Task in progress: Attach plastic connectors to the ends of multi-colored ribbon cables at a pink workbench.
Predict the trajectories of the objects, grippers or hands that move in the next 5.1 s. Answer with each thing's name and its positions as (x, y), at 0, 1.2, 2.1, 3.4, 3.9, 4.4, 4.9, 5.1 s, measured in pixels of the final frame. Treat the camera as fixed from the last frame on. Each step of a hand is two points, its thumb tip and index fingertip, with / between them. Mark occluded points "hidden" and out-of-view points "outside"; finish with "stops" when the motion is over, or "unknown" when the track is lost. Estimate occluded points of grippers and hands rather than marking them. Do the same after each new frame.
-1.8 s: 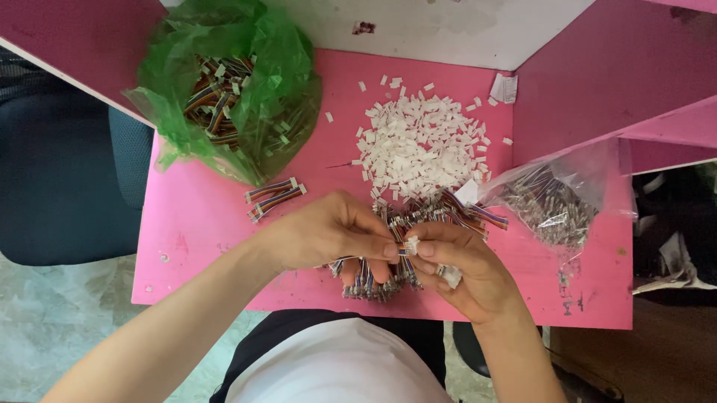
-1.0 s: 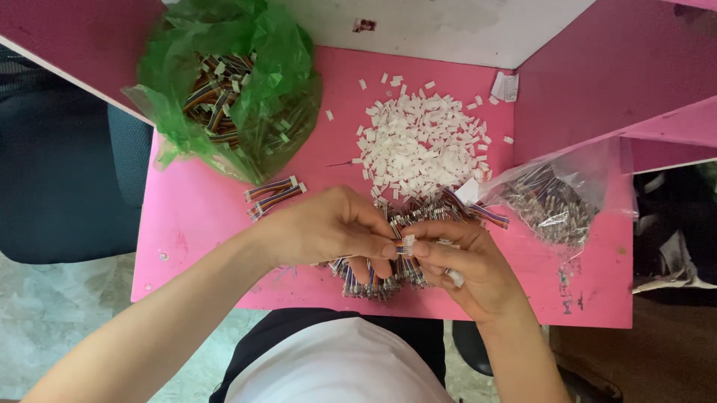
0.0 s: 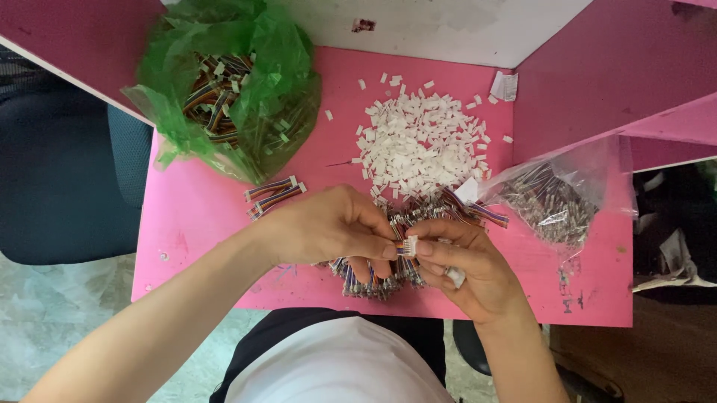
multi-colored ribbon cable: (367, 256) (368, 239) (357, 248) (260, 203) stops
multi-colored ribbon cable: hidden hidden hidden hidden (368, 230) (371, 235) (364, 243) (369, 254)
handful of white connectors: (455, 275) (439, 245) (430, 249) stops
white plastic connector: (411, 245) (400, 235) (395, 244) hidden hidden hidden hidden hidden
left hand: (393, 252)/(391, 262) (383, 241)/(376, 255) (367, 229)/(370, 231) (327, 217)/(313, 217) (357, 205)/(354, 217) (368, 206)/(386, 208) (383, 221)/(395, 231) (382, 235)/(394, 243)
right hand: (427, 248)/(413, 235) (402, 246)/(399, 232) (401, 246)/(398, 233) (417, 211)/(400, 220) (360, 261)/(370, 275) (389, 262)/(378, 259) (419, 206)/(395, 201) (425, 225)/(404, 217)

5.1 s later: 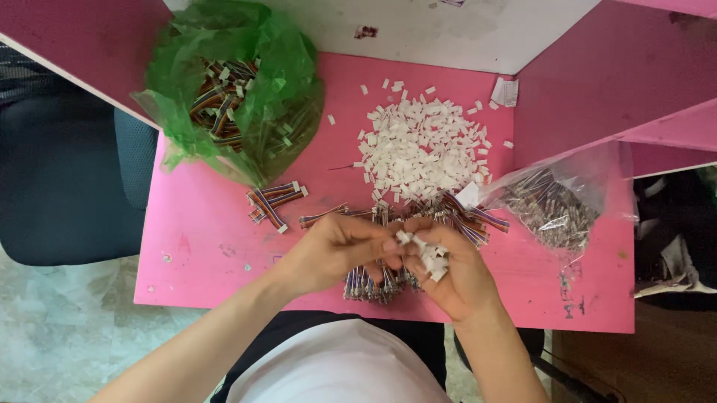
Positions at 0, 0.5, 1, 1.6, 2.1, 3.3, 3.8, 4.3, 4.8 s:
multi-colored ribbon cable: (374, 260) (375, 259) (379, 268) (369, 257) (354, 263) (354, 262) (358, 250) (361, 243) (362, 250)
handful of white connectors: (432, 259) (425, 269) (418, 271) (424, 285) (434, 285) (435, 280) (428, 260) stops
left hand: (387, 242)/(398, 249) (391, 247)/(403, 254) (395, 261)/(404, 267) (385, 246)/(399, 245) (380, 261)/(380, 271) (381, 261)/(380, 267) (385, 258)/(375, 263) (384, 248)/(378, 258) (373, 252)/(379, 260)
right hand: (429, 231)/(408, 224) (417, 231)/(400, 227) (416, 226)/(408, 238) (409, 245)/(389, 241) (411, 253)/(399, 243) (407, 260)/(397, 246) (393, 257)/(388, 246) (401, 249)/(398, 239) (400, 254)/(394, 240)

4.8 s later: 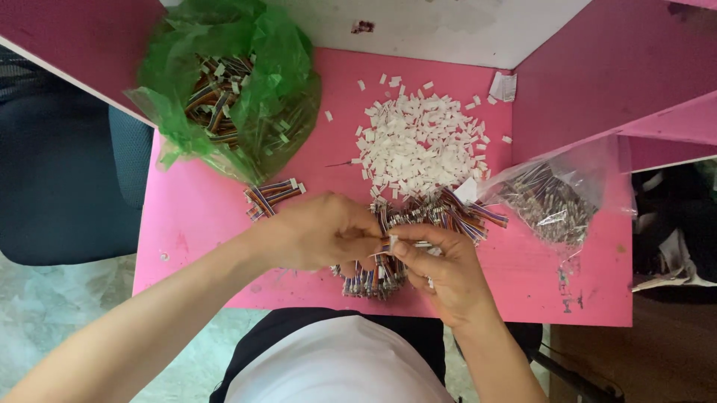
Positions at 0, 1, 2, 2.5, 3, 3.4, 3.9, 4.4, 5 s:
multi-colored ribbon cable: (362, 246) (366, 237) (376, 224) (363, 227) (303, 193) stops
multi-colored ribbon cable: hidden hidden hidden hidden hidden hidden hidden (350, 227) (394, 223)
handful of white connectors: (431, 260) (426, 269) (433, 266) (421, 249) (444, 254) hidden hidden hidden hidden
white plastic connector: (393, 242) (395, 230) (402, 226) (390, 227) hidden hidden hidden hidden hidden
left hand: (372, 248)/(379, 255) (373, 236)/(372, 236) (378, 236)/(379, 226) (374, 232)/(377, 215) (390, 256)/(376, 234) (383, 243)/(383, 241) (359, 238)/(360, 230) (344, 230)/(353, 213) (394, 242)/(404, 241)
right hand: (400, 249)/(394, 235) (399, 237)/(394, 227) (413, 231)/(401, 216) (398, 230)/(392, 221) (438, 220)/(425, 225) (406, 245)/(401, 264) (424, 263)/(420, 275) (408, 259)/(424, 276) (387, 258)/(381, 260)

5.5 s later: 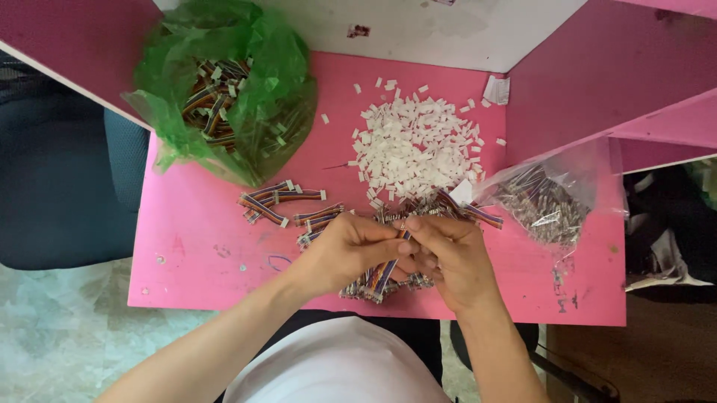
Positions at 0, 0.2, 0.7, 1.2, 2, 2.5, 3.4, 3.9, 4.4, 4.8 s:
multi-colored ribbon cable: (390, 263) (384, 257) (362, 251) (374, 272) (369, 269) (366, 266) (355, 262) (359, 262) (362, 252) (368, 250)
handful of white connectors: hidden (426, 251) (430, 259) (428, 271) (430, 283) (440, 279) (440, 281) (443, 284) (436, 256) (441, 253)
left hand: (405, 248)/(412, 258) (398, 237)/(409, 254) (378, 232)/(390, 238) (388, 264)/(396, 271) (392, 261)/(396, 272) (389, 265)/(392, 274) (384, 264)/(384, 276) (384, 262)/(383, 270) (383, 254)/(377, 265) (389, 245)/(389, 258)
right hand: (415, 223)/(402, 227) (412, 222)/(400, 226) (429, 231)/(401, 219) (415, 236)/(405, 228) (408, 258)/(394, 247) (419, 253)/(404, 242) (417, 257)/(401, 245) (415, 256)/(401, 246) (399, 256)/(395, 245) (411, 248)/(405, 237)

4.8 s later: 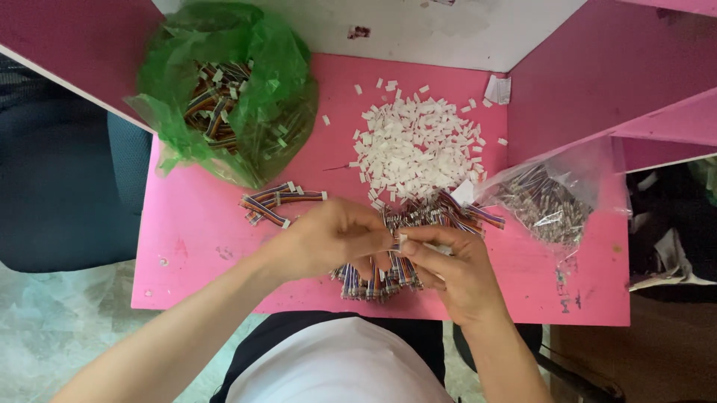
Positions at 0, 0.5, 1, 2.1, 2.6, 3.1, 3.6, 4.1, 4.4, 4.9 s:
multi-colored ribbon cable: (365, 249) (372, 251) (365, 240) (283, 171) stops
multi-colored ribbon cable: hidden hidden hidden hidden (368, 223) (381, 217) (376, 221) (389, 264) (382, 273) (372, 256)
handful of white connectors: (439, 251) (442, 272) (432, 247) (450, 255) (413, 288) (418, 277) (430, 271) (443, 264) (442, 270) (433, 269)
left hand: (386, 243)/(387, 256) (386, 237)/(391, 249) (386, 250)/(377, 265) (332, 258)/(321, 235) (370, 243)/(368, 251) (378, 238)/(382, 238) (371, 194)/(388, 198) (407, 252)/(410, 262) (401, 253)/(410, 262) (390, 232)/(397, 242)
right hand: (410, 246)/(404, 235) (413, 244)/(404, 232) (401, 249)/(395, 234) (445, 211)/(427, 218) (382, 257)/(389, 273) (406, 243)/(393, 253) (388, 254)/(379, 261) (421, 221)/(403, 227) (420, 231)/(400, 235) (417, 221)/(397, 225)

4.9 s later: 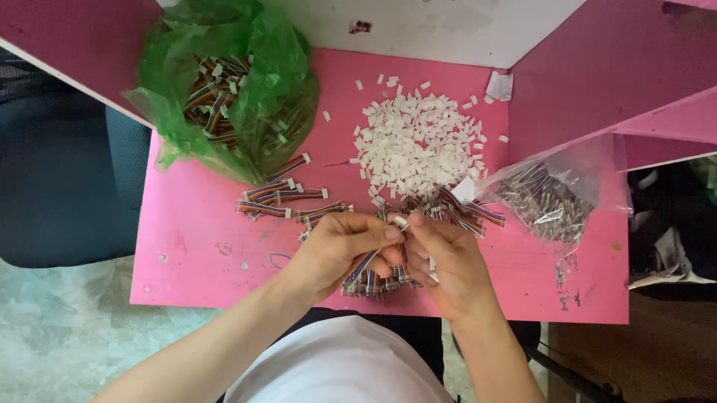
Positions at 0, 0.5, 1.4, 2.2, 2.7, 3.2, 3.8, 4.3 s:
multi-colored ribbon cable: (371, 255) (371, 271) (363, 261) (350, 270) (351, 268) (351, 267) (348, 265) (359, 262)
handful of white connectors: (432, 269) (430, 276) (428, 280) (438, 284) (441, 286) (436, 284) (432, 284) (433, 253)
white plastic connector: hidden hidden hidden (400, 262) (399, 258) (397, 259) (394, 256) (398, 243)
left hand: (389, 231)/(397, 242) (391, 259)/(403, 262) (382, 253)/(396, 247) (381, 270)/(383, 278) (383, 267)/(380, 277) (381, 269)/(374, 272) (380, 264)/(368, 269) (382, 251)/(383, 264)
right hand: (416, 220)/(397, 224) (411, 251)/(389, 222) (408, 249)/(394, 236) (414, 263)/(402, 253) (413, 258)/(401, 250) (410, 262)/(403, 249) (408, 260)/(397, 249) (408, 247)/(403, 239)

